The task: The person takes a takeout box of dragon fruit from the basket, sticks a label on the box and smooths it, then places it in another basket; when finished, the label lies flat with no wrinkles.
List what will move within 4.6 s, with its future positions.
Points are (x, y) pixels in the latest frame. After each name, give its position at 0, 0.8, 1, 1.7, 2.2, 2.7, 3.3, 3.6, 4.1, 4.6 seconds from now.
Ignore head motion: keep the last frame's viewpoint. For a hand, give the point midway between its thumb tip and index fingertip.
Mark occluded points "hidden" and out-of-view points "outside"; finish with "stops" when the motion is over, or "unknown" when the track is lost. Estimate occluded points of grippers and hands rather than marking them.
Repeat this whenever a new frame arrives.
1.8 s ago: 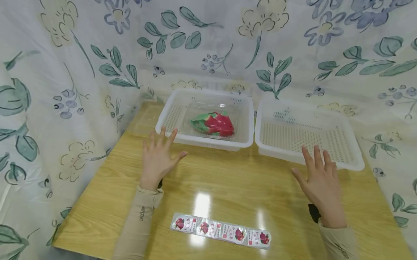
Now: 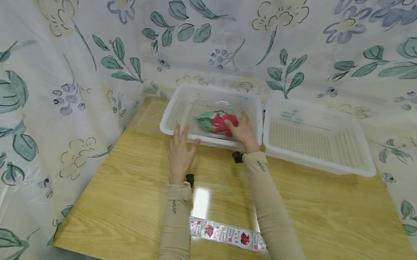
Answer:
clear takeout box with dragon fruit: (218, 120) (218, 120) (217, 119) (213, 119) (215, 117) (218, 114) (221, 111) (225, 113) (232, 124) (252, 155)
right hand: (231, 115) (233, 118) (232, 118) (226, 126) (233, 116) (240, 108) (246, 106) (250, 107) (265, 121) (286, 156)

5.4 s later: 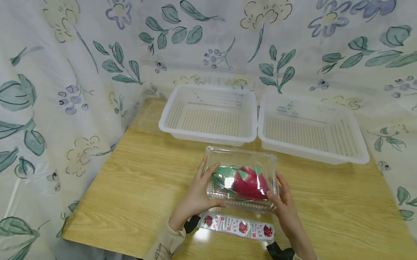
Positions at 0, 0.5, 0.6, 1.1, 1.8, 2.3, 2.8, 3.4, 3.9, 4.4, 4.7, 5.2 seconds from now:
strip of dragon fruit labels: (225, 224) (225, 224) (225, 224) (225, 224) (225, 224) (225, 223) (229, 219) (243, 224) (240, 225) (238, 225) (234, 229) (232, 228)
dragon fruit label sticker: (191, 217) (191, 217) (191, 217) (191, 217) (191, 217) (191, 216) (194, 208) (218, 208) (221, 211) (218, 212) (215, 218) (220, 215)
left hand: (218, 184) (217, 183) (217, 183) (210, 186) (179, 205) (181, 206) (183, 197) (209, 201) (210, 199) (207, 199) (204, 200) (192, 200)
right hand: (268, 181) (263, 181) (264, 182) (257, 190) (255, 196) (256, 195) (255, 194) (226, 200) (222, 202) (219, 204) (215, 207) (223, 205)

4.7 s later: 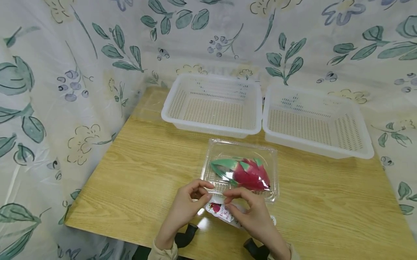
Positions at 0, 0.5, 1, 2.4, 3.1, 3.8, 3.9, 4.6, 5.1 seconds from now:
strip of dragon fruit labels: (238, 222) (236, 220) (229, 217) stops
dragon fruit label sticker: (220, 211) (226, 208) (239, 189) (245, 167) stops
left hand: (208, 193) (195, 192) (189, 189) (237, 163) (234, 169) (242, 175) (244, 176) (235, 177) (226, 172)
right hand: (220, 200) (228, 198) (241, 183) (252, 166) (247, 169) (241, 178) (242, 179) (246, 180) (253, 177)

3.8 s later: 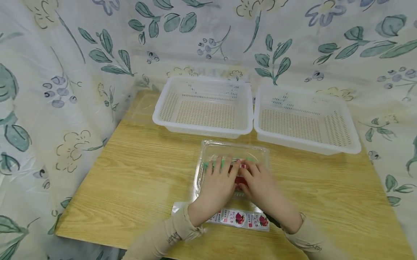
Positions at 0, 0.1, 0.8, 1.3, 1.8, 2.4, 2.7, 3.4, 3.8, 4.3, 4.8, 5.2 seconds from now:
clear takeout box with dragon fruit: (233, 171) (233, 171) (233, 171) (233, 171) (235, 171) (235, 171) (237, 171) (260, 168) (290, 153) (318, 142) (325, 132) (326, 123)
dragon fruit label sticker: (235, 169) (235, 169) (235, 170) (235, 170) (235, 170) (234, 170) (237, 170) (261, 166) (292, 153) (321, 140) (335, 125) (334, 116)
left hand: (234, 175) (236, 176) (227, 177) (218, 173) (210, 169) (208, 174) (211, 173) (230, 168) (257, 154) (284, 141) (289, 128) (281, 129)
right hand: (233, 178) (234, 179) (238, 180) (244, 177) (261, 174) (260, 175) (257, 183) (293, 176) (328, 166) (359, 157) (365, 143) (367, 132)

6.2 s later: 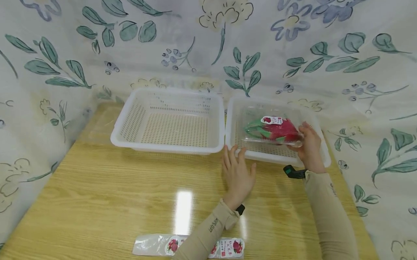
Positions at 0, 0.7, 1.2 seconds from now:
clear takeout box with dragon fruit: (272, 127) (268, 130) (265, 132)

